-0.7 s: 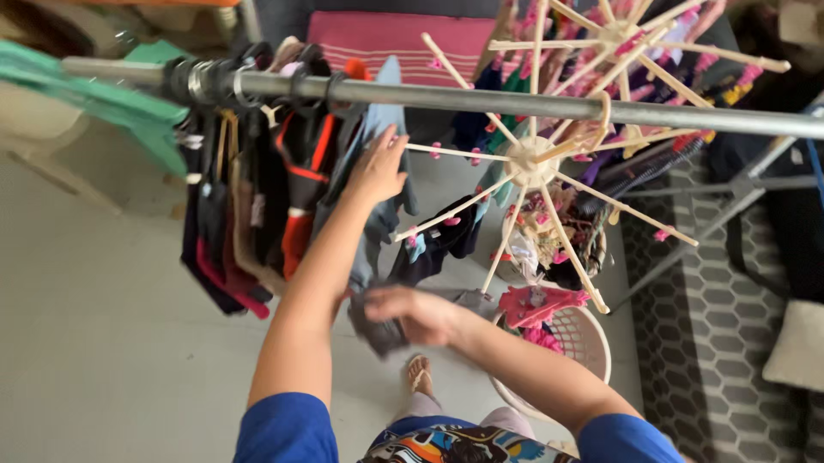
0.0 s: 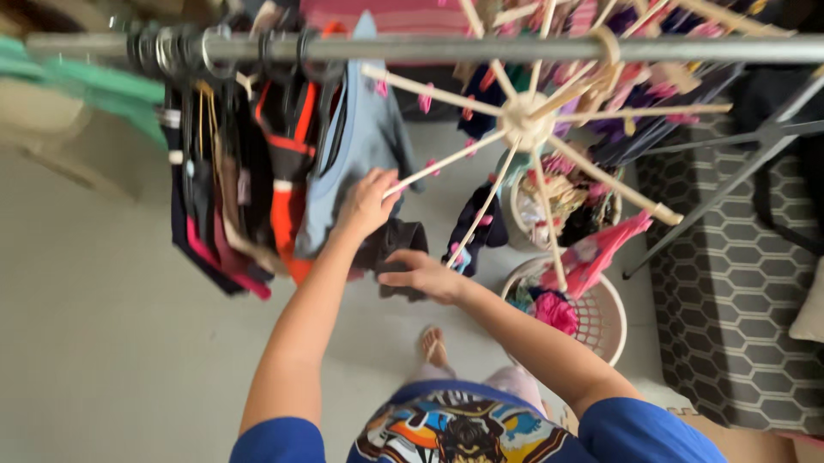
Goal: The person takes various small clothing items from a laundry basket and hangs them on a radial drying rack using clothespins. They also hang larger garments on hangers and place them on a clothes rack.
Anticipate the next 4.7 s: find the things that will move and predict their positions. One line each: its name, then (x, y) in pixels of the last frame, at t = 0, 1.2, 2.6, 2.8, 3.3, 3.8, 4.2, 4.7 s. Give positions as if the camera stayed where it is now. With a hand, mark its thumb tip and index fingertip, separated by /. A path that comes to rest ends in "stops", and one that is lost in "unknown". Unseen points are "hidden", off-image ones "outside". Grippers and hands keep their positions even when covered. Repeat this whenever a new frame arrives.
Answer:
cream radial drying rack: (528, 121) (519, 142) (568, 145) stops
small dark gray garment: (400, 255) (433, 259) hidden hidden hidden (436, 179) stops
pink tulle skirt: (555, 311) (555, 311) (555, 311) (554, 274) (578, 273) outside outside outside
left hand: (396, 196)/(394, 180) (406, 208)/(399, 191) (521, 305)/(519, 299) (520, 322)/(518, 317) (529, 307)/(527, 296) (615, 302)/(619, 289) (600, 289)/(609, 281) (575, 263)/(612, 269)
right hand: (384, 278)/(380, 269) (429, 221)/(429, 215) (583, 312)/(576, 310) (564, 325)/(558, 322) (569, 331)/(563, 328) (633, 340)/(628, 322) (778, 349)/(738, 322) (717, 369)/(712, 335)

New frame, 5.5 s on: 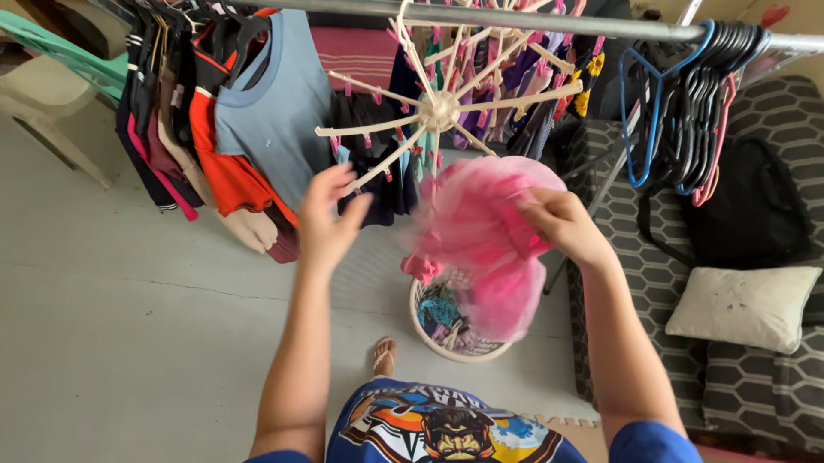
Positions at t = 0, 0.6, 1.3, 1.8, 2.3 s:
pink tulle skirt: (487, 238) (474, 286) (509, 311) (539, 202) (553, 239)
left hand: (367, 195)/(346, 164) (488, 234)/(468, 213) (504, 242)/(499, 230) (512, 182)/(529, 161) (525, 230)/(552, 194)
right hand: (523, 204)/(517, 220) (540, 241)/(550, 231) (552, 253)/(552, 243) (576, 206)/(580, 184) (622, 166)/(626, 174)

